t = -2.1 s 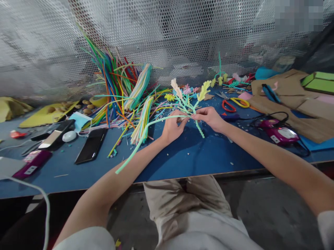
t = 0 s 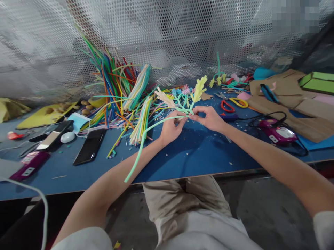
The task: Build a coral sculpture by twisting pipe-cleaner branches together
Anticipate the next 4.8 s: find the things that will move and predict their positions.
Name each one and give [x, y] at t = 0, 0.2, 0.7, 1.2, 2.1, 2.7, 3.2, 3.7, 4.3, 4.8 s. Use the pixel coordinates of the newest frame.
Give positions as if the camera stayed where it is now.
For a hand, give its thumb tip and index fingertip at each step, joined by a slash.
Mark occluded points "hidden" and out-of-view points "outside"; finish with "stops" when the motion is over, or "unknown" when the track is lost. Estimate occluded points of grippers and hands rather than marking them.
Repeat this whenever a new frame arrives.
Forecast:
left hand: [188, 118]/[186, 117] [188, 119]/[187, 118] [190, 119]/[188, 120] [192, 118]/[188, 122] [189, 117]/[186, 119] [194, 123]/[189, 127] [192, 118]/[189, 119] [191, 117]/[187, 121] [192, 120]/[188, 126] [192, 122]/[188, 125]
right hand: [188, 118]/[191, 119] [188, 118]/[193, 118] [188, 115]/[193, 117] [189, 117]/[188, 117] [195, 113]/[194, 120] [193, 123]/[192, 121] [189, 114]/[192, 116] [187, 115]/[188, 117] [190, 119]/[187, 119] [191, 120]/[190, 121]

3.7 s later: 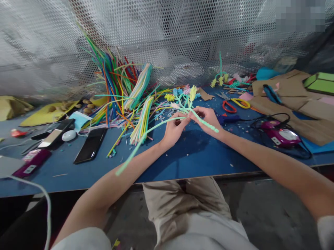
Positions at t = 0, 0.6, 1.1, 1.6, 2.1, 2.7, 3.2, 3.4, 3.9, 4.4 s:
pipe-cleaner coral sculpture: [190, 110] [193, 112] [193, 112] [196, 105] [195, 100] [194, 100] [190, 108] [189, 112] [190, 114] [190, 114]
left hand: [192, 118]/[188, 122] [192, 121]/[189, 127] [193, 122]/[188, 125] [191, 120]/[191, 117] [191, 121]/[189, 112] [190, 124]/[192, 120] [185, 116]/[185, 107] [185, 115]/[185, 113] [186, 117]/[186, 116] [188, 119]/[189, 116]
right hand: [188, 115]/[189, 118] [191, 119]/[188, 119] [192, 120]/[191, 122] [196, 113]/[195, 113] [198, 107]/[195, 105] [197, 106]/[192, 104] [193, 113]/[193, 111] [191, 116]/[189, 115] [190, 116]/[192, 118] [189, 117]/[190, 118]

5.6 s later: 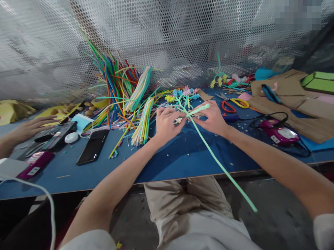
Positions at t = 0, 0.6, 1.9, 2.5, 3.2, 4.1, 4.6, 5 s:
pipe-cleaner coral sculpture: [189, 115] [190, 117] [189, 117] [189, 119] [190, 116] [181, 111] [187, 114] [190, 117]
left hand: [187, 118]/[186, 117] [187, 119]/[188, 119] [186, 119]/[187, 118] [186, 122]/[190, 120] [190, 117]/[193, 123] [183, 111]/[184, 116] [190, 117]/[189, 121] [192, 121]/[192, 126]
right hand: [190, 119]/[191, 117] [192, 114]/[193, 116] [192, 119]/[185, 114] [191, 120]/[188, 118] [196, 116]/[190, 116] [199, 111]/[208, 85] [192, 118]/[192, 105] [193, 120]/[191, 114]

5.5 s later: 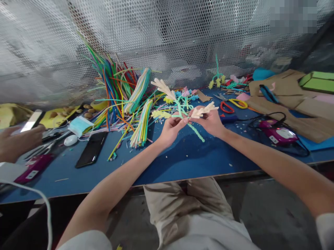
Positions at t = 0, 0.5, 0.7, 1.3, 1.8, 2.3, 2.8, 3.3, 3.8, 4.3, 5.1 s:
pipe-cleaner coral sculpture: [184, 117] [178, 110] [177, 108] [184, 114] [175, 109] [181, 112] [177, 110] [174, 109] [178, 111] [173, 108] [182, 117]
left hand: [189, 119]/[189, 122] [179, 111]/[176, 116] [179, 112]/[173, 121] [189, 121]/[186, 124] [177, 112]/[172, 117] [185, 118]/[182, 122] [179, 114]/[174, 119] [179, 112]/[177, 115] [181, 115]/[175, 121] [178, 111]/[175, 115] [187, 125]/[182, 128]
right hand: [188, 120]/[190, 119] [186, 120]/[186, 120] [188, 120]/[187, 116] [194, 113]/[195, 114] [190, 120]/[189, 120] [191, 114]/[193, 115] [194, 115]/[192, 113] [190, 117]/[190, 118] [196, 111]/[194, 110] [190, 120]/[189, 121] [197, 108]/[195, 109]

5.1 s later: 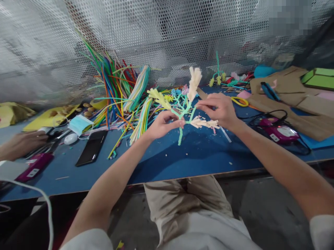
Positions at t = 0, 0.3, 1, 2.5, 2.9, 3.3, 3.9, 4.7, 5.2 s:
pipe-cleaner coral sculpture: [182, 115] [180, 109] [170, 100] [166, 101] [165, 102] [170, 103] [172, 105] [177, 105] [174, 105]
red and yellow handled scissors: [237, 102] [237, 102] [237, 102] hidden [220, 99] [205, 111] [203, 112] [200, 117] [209, 108]
left hand: [187, 123]/[182, 127] [184, 114]/[180, 119] [167, 102]/[168, 108] [170, 107]/[170, 110] [169, 106]/[167, 113] [173, 108]/[168, 115] [175, 110]/[168, 118] [177, 111]/[174, 119] [176, 110]/[172, 117]
right hand: [196, 106]/[195, 107] [197, 106]/[194, 106] [214, 93]/[216, 82] unknown

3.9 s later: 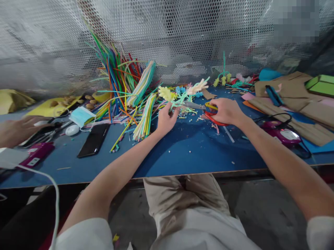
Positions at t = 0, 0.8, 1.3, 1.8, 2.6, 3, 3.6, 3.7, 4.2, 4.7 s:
pipe-cleaner coral sculpture: [177, 102] [183, 102] [180, 102] [182, 104] [187, 107] [188, 107] [191, 110] [190, 109] stops
red and yellow handled scissors: [210, 110] [206, 115] [214, 107] [223, 107] [239, 106] stops
right hand: [204, 116]/[212, 112] [202, 118]/[212, 119] [210, 107]/[217, 110] [225, 95]/[226, 89] [195, 114]/[193, 111] [195, 113]/[193, 110] [193, 115]/[194, 112] [193, 115]/[194, 112] [196, 115]/[194, 113] [194, 118]/[192, 113]

